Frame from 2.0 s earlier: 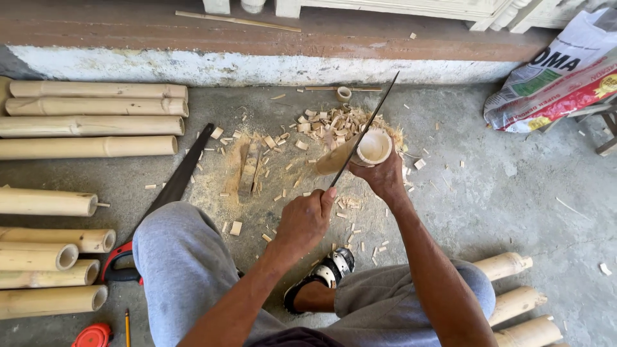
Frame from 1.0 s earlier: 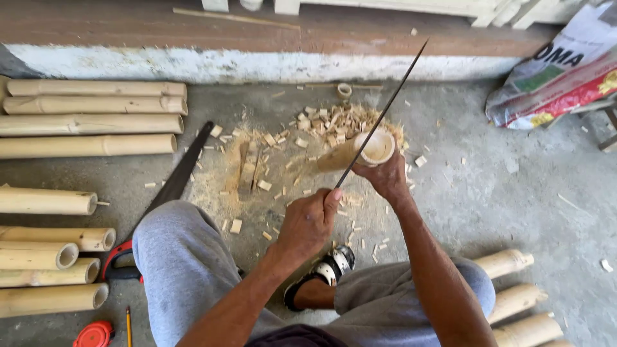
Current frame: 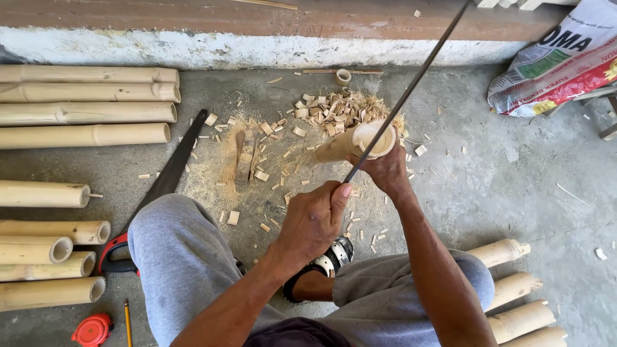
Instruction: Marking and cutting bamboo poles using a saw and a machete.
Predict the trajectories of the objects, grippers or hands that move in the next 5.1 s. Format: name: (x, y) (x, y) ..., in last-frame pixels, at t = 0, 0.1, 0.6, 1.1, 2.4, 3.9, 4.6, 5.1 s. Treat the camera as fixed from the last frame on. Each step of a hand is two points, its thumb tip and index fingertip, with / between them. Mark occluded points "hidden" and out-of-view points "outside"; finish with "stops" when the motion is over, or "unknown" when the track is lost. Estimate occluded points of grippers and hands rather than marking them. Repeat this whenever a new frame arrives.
machete with wooden handle: (384, 130) (384, 130) (364, 140) (364, 141) (352, 137) (354, 167) (373, 140) (373, 138)
bamboo pole with notched ends: (349, 146) (350, 146) (350, 149) (349, 147) (344, 143) (364, 151) (357, 150) (353, 153)
left hand: (347, 190)/(343, 197) (347, 188)/(341, 198) (338, 191)/(335, 201) (340, 187)/(333, 201) (331, 182)/(322, 198) (340, 204)/(346, 228) (345, 186)/(343, 199) (345, 183)/(341, 196)

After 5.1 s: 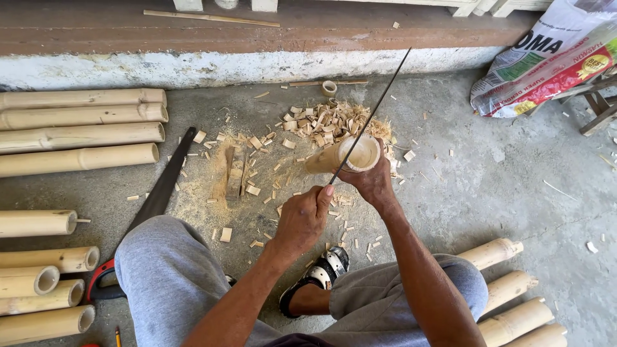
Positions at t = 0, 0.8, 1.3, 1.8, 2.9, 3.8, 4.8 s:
machete with wooden handle: (355, 144) (354, 142) (346, 140) (342, 151) (313, 177) stops
bamboo pole with notched ends: (337, 158) (335, 158) (331, 157) (337, 161) (352, 155) (346, 153) (337, 156)
left hand: (329, 189)/(327, 202) (328, 190)/(325, 202) (324, 188)/(316, 204) (323, 191)/(314, 206) (293, 218)/(304, 240) (299, 223)/(307, 244) (300, 222)/(301, 245)
right hand: (332, 170)/(359, 140) (330, 172)/(357, 142) (326, 170)/(350, 139) (329, 171)/(354, 142) (367, 171)/(379, 134) (367, 160)/(375, 131) (342, 161)/(369, 131)

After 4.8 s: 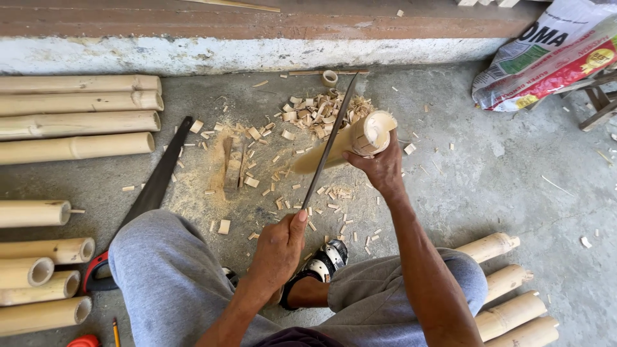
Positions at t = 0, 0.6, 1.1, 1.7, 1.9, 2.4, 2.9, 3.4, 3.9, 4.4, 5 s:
machete with wooden handle: (319, 170) (356, 139) (372, 129) (375, 132) (345, 149) (373, 131) (349, 150) (347, 149) (327, 159) (336, 164) (337, 167)
left hand: (302, 214)/(303, 238) (333, 191)/(326, 208) (340, 193)/(332, 205) (340, 194)/(332, 207) (323, 191)/(315, 209) (337, 195)/(330, 207) (326, 197)/(319, 215) (327, 195)/(314, 214) (309, 187)/(320, 212) (313, 199)/(326, 226) (312, 201)/(326, 229)
right hand: (344, 153)/(372, 123) (337, 157)/(368, 127) (339, 156)/(367, 128) (337, 159)/(365, 130) (338, 158)/(364, 129) (337, 159)/(364, 129) (337, 160)/(363, 131) (338, 159)/(363, 130) (341, 154)/(366, 124) (348, 156)/(373, 124) (351, 154)/(378, 122)

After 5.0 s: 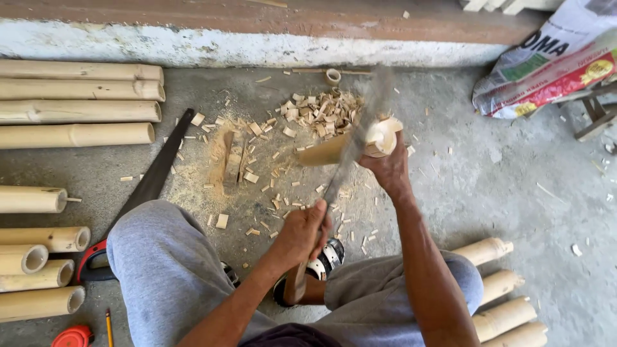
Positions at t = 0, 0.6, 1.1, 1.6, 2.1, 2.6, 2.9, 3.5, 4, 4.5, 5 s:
machete with wooden handle: (342, 169) (340, 173) (330, 167) (324, 153) (349, 145) (351, 143) (351, 141) (343, 137) (343, 148) (310, 159) (336, 174)
bamboo pole with notched ends: (347, 148) (351, 148) (352, 141) (343, 154) (341, 157) (339, 159) (337, 157) (332, 149) (330, 157) (336, 157) (338, 157)
left hand: (316, 202)/(328, 229) (315, 199)/(327, 230) (310, 205)/(317, 228) (309, 195)/(309, 219) (323, 195)/(318, 208) (324, 193)/(322, 207) (326, 190)/(320, 206) (322, 186)/(313, 203) (322, 189)/(313, 207) (298, 183)/(308, 214) (314, 201)/(321, 235)
right hand: (355, 156)/(383, 125) (355, 154)/(384, 124) (354, 152)/(390, 118) (330, 171)/(358, 134) (326, 170)/(360, 140) (326, 172)/(359, 140) (326, 170)/(357, 140) (325, 163)/(353, 137) (325, 164)/(355, 136) (334, 164)/(362, 135) (340, 165)/(365, 137)

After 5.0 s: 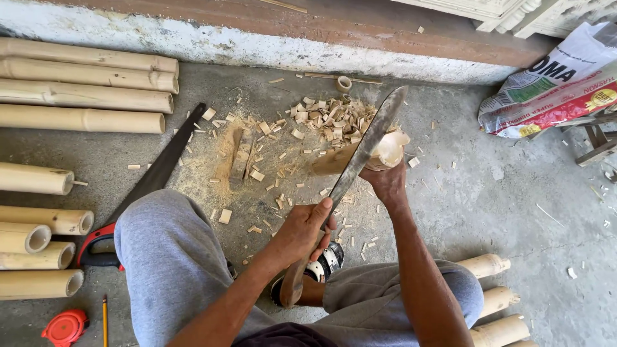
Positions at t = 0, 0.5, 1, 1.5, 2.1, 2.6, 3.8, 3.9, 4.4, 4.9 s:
machete with wooden handle: (349, 175) (352, 179) (321, 170) (243, 172) (248, 163) (227, 169) (132, 128) (124, 127) (126, 322) (140, 309)
bamboo pole with notched ends: (355, 158) (359, 158) (369, 154) (535, 132) (502, 228) (458, 279) (479, 267) (479, 267) hidden hidden
left hand: (326, 201)/(330, 235) (330, 206)/(335, 238) (303, 205)/(315, 230) (246, 194)/(261, 218) (260, 189)/(269, 212) (238, 196)/(242, 216) (126, 202)/(124, 224) (132, 208)/(119, 225) (131, 342)/outside outside
right hand: (350, 167)/(377, 141) (359, 164)/(373, 148) (346, 167)/(362, 150) (517, 117)/(546, 111) (448, 244)/(453, 247) (438, 278)/(451, 303) (435, 271)/(455, 292) (430, 261)/(451, 276) (376, 183)/(395, 173) (313, 127)/(329, 109)

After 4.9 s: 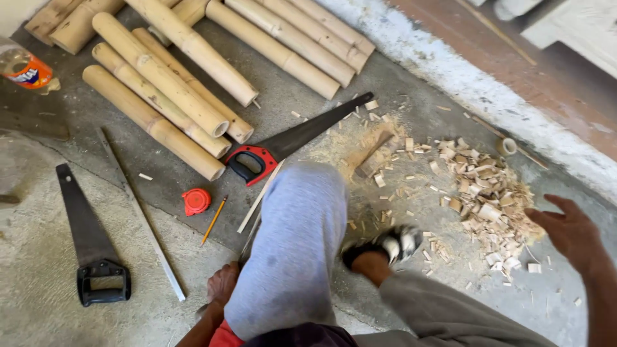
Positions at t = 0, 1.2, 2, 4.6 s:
machete with wooden handle: (250, 241) (269, 224) stops
plain bamboo pole: (272, 50) (272, 50) (259, 76) hidden
left hand: (241, 273)/(233, 272) (222, 246)/(206, 239) (210, 247)/(205, 247) (234, 234)/(229, 226)
right hand: (525, 209)/(547, 199) (335, 111)/(352, 96) (301, 123)/(304, 127) unknown

